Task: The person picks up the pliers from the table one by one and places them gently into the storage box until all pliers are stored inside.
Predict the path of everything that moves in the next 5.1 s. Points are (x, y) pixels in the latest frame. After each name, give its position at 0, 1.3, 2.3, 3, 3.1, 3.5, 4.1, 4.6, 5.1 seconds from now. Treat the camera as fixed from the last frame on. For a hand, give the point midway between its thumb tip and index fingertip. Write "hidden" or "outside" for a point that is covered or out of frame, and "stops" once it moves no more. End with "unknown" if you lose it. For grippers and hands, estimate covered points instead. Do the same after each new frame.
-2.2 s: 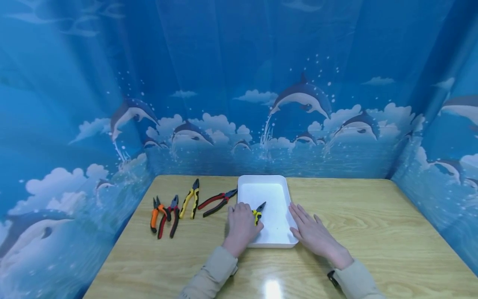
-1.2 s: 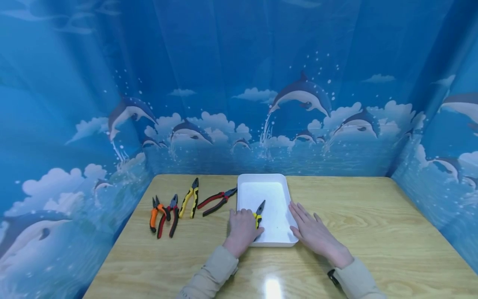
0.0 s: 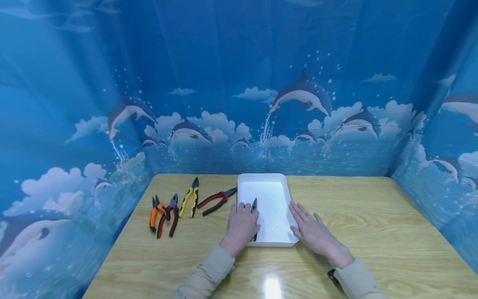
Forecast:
yellow and black needle-nose pliers: (253, 209) (245, 211) (245, 223) stops
left hand: (258, 221) (253, 220) (250, 211) (229, 198) (226, 197) (219, 199) (218, 205) stops

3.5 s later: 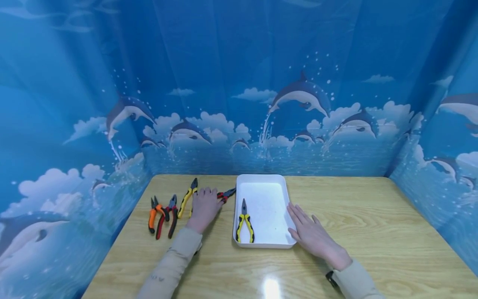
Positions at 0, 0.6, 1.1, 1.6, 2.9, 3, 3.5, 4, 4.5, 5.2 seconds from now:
red and black diagonal cutting pliers: (223, 197) (222, 197) (221, 198) (217, 200) (236, 196) (238, 196) (253, 201) (259, 209) (261, 211) (265, 216)
left hand: (218, 199) (217, 206) (217, 206) (214, 206) (232, 204) (234, 205) (248, 209) (256, 215) (258, 218) (259, 220)

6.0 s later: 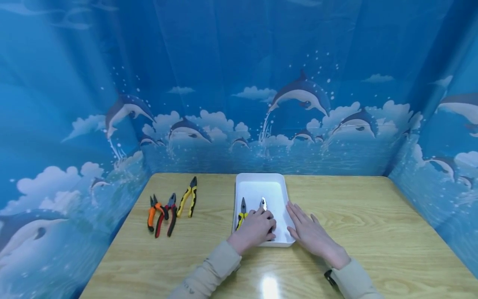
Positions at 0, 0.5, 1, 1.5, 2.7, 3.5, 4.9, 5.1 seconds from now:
yellow and black combination pliers: (191, 191) (191, 191) (191, 191) (191, 191) (192, 190) (195, 194) (212, 204) (213, 205)
left hand: (274, 234) (273, 222) (263, 210) (237, 199) (194, 196) (193, 205) (211, 216) (212, 217)

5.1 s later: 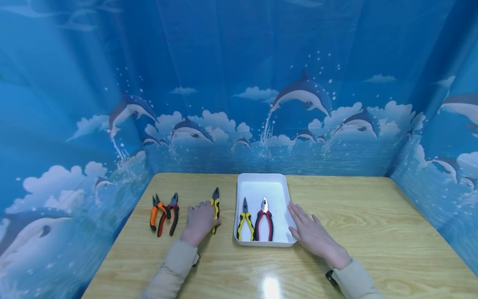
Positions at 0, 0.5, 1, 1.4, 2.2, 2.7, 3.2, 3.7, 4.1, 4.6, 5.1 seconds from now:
yellow and black combination pliers: (214, 204) (219, 207) (220, 208) (219, 208) (216, 200) (219, 195) (229, 193) (251, 199) (269, 209) (278, 213) (280, 211)
left hand: (214, 217) (218, 221) (219, 220) (216, 221) (215, 212) (218, 208) (227, 206) (247, 211) (264, 218) (274, 221) (277, 222)

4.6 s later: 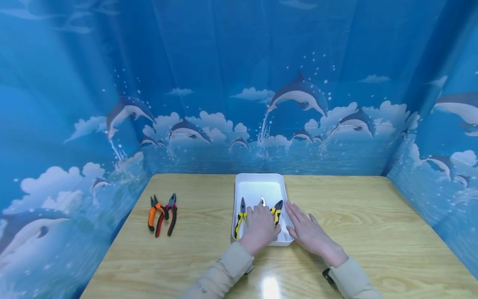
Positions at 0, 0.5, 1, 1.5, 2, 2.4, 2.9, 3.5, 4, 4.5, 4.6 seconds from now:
left hand: (271, 220) (275, 221) (270, 221) (277, 222) (271, 211) (252, 206) (225, 200) (190, 206) (173, 217) stops

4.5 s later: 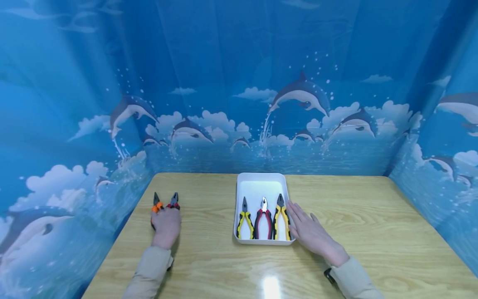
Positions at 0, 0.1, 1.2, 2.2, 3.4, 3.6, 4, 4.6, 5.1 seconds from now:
red and black combination pliers: (173, 206) (173, 206) (192, 207) (211, 205) (210, 202) (210, 203) (210, 202) (209, 201) (213, 191)
left hand: (172, 217) (172, 217) (197, 221) (217, 218) (206, 216) (207, 216) (208, 215) (208, 210) (212, 200)

